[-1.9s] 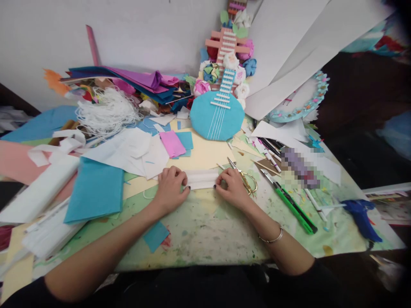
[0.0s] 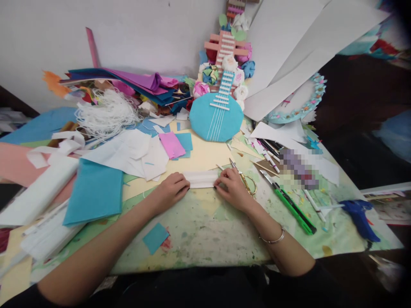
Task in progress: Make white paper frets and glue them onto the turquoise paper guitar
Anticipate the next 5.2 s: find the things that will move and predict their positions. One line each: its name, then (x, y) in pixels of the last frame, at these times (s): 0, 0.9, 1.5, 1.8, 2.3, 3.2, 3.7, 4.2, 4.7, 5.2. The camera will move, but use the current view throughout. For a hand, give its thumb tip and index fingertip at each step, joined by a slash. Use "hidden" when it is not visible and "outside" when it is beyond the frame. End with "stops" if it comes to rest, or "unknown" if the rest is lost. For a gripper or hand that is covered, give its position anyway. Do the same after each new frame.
white paper piece with rolled edge: (202, 180) (201, 179) (200, 179) (201, 179) (202, 178) (201, 180) (202, 180) (202, 179) (203, 179) (209, 183)
left hand: (183, 189)/(185, 191) (184, 191)/(183, 194) (180, 185)/(179, 187) (179, 185)/(180, 184) (184, 188)/(187, 188) (179, 187)/(184, 190) (181, 184)/(184, 188) (178, 183)/(183, 185) (183, 185)/(184, 187) (190, 181)/(188, 185)
right hand: (214, 187)/(210, 188) (213, 186)/(210, 188) (212, 184)/(210, 185) (213, 183)/(210, 183) (212, 184)/(209, 185) (212, 187)/(210, 187) (212, 186)/(211, 191) (213, 185)/(213, 186) (213, 187)/(210, 187) (218, 191)/(217, 195)

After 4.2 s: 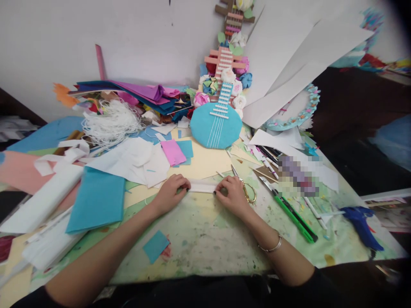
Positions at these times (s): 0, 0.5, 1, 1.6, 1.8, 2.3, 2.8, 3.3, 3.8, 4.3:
white paper piece with rolled edge: (202, 186) (203, 186) (209, 190) (214, 198) stops
blue hot glue gun: (358, 221) (358, 221) (358, 221) (358, 221) (358, 221) (358, 221) (358, 221) (358, 221) (362, 219) (380, 219)
left hand: (179, 190)/(183, 193) (183, 192)/(184, 194) (190, 188)/(188, 192) (198, 196)/(200, 194) (206, 208)/(203, 192) (209, 214)/(204, 190) (208, 214)/(208, 183) (208, 214)/(208, 182) (208, 214)/(204, 182) (208, 216)/(204, 189)
right hand: (214, 192)/(213, 193) (214, 194)/(210, 194) (218, 198)/(217, 202) (213, 217)/(212, 220) (213, 218)/(211, 219) (213, 227)/(212, 217) (317, 221)/(319, 216) (328, 215)/(327, 211) (353, 225)/(365, 233) (347, 216)/(351, 215)

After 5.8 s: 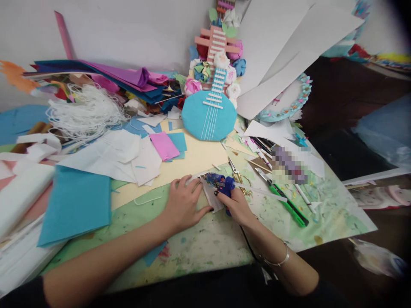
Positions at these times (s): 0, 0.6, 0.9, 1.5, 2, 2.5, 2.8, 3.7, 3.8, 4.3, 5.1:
blue hot glue gun: (222, 185) (226, 189) (224, 186) (228, 195) (232, 204) (232, 204) (230, 201) (240, 226) (242, 230) (259, 240) (335, 222)
left hand: (206, 209)/(200, 187) (206, 207)/(200, 186) (206, 208)/(200, 187) (205, 208)/(200, 187) (205, 208)/(201, 188) (201, 202)/(200, 190) (201, 201)/(200, 189) (203, 203)/(199, 190) stops
right hand: (214, 194)/(211, 195) (215, 198)/(211, 196) (213, 196)/(211, 197) (216, 204)/(211, 195) (220, 214)/(215, 202) (220, 213)/(217, 208) (218, 210)/(215, 206) (230, 236)/(226, 233) (232, 240)/(229, 240) (249, 253)/(245, 247) unknown

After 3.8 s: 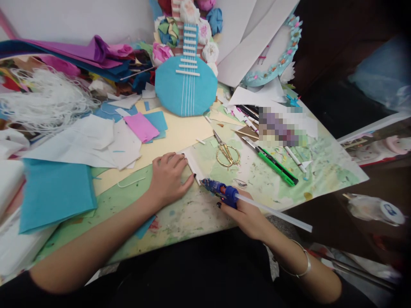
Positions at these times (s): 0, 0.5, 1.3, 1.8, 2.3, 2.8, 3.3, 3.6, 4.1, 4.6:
white paper piece with rolled edge: (194, 166) (195, 167) (196, 167) (196, 167) (196, 167) (189, 160) (185, 159) (182, 153) (181, 150) (182, 146)
blue hot glue gun: (225, 193) (243, 200) (322, 176) (358, 165) (347, 163) (333, 161) stops
left hand: (188, 175)/(184, 164) (189, 177)/(184, 164) (190, 177)/(186, 162) (197, 185)/(186, 162) (191, 176)/(188, 164) (168, 152)/(168, 147) (175, 160)/(176, 158) (174, 158)/(174, 160) (168, 152)/(167, 151) (168, 151)/(165, 150)
right hand: (217, 204)/(215, 205) (233, 213)/(231, 209) unknown

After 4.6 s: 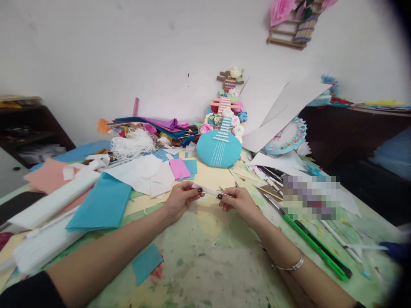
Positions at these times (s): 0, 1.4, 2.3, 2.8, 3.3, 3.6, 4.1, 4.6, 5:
white paper piece with rolled edge: (209, 190) (208, 192) (202, 192) (204, 191) (203, 191) (204, 192) (203, 192) (201, 189) (196, 188)
gold-handled scissors: (239, 187) (239, 187) (239, 187) (239, 187) (239, 187) (239, 187) (239, 187) (239, 187) (240, 202)
left hand: (197, 191)/(194, 190) (196, 192)/(196, 190) (199, 196)/(199, 194) (201, 201)/(203, 194) (200, 198)/(200, 195) (200, 199)/(200, 195) (201, 201)/(201, 197) (199, 195)/(199, 194) (192, 190)/(191, 187)
right hand: (214, 200)/(215, 204) (212, 204)/(210, 200) (208, 200)/(206, 205) (209, 196)/(206, 205) (209, 196)/(206, 206) (209, 196)/(210, 208) (208, 197)/(211, 208) (222, 195)/(225, 204) (246, 212)/(251, 215)

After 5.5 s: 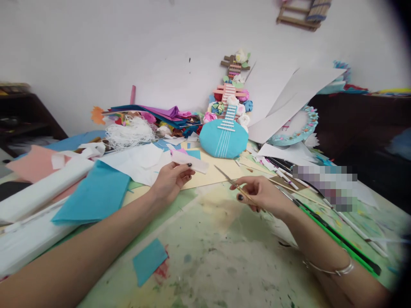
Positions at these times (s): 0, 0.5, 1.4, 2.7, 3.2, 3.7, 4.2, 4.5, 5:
white paper piece with rolled edge: (190, 162) (190, 162) (195, 166) (198, 167) (200, 167) (201, 169) (202, 169) (203, 171) (203, 172)
gold-handled scissors: (238, 188) (235, 194) (234, 197) (231, 198) (230, 198) (228, 198) stops
left hand: (187, 167)/(183, 165) (185, 166)/(182, 163) (192, 171)/(188, 166) (195, 172)/(190, 169) (196, 173)/(190, 171) (197, 175)/(192, 170) stops
right hand: (232, 197)/(230, 192) (225, 200)/(223, 207) (223, 205)/(221, 210) (219, 208)/(220, 210) (218, 209)/(219, 211) (217, 207)/(217, 211) stops

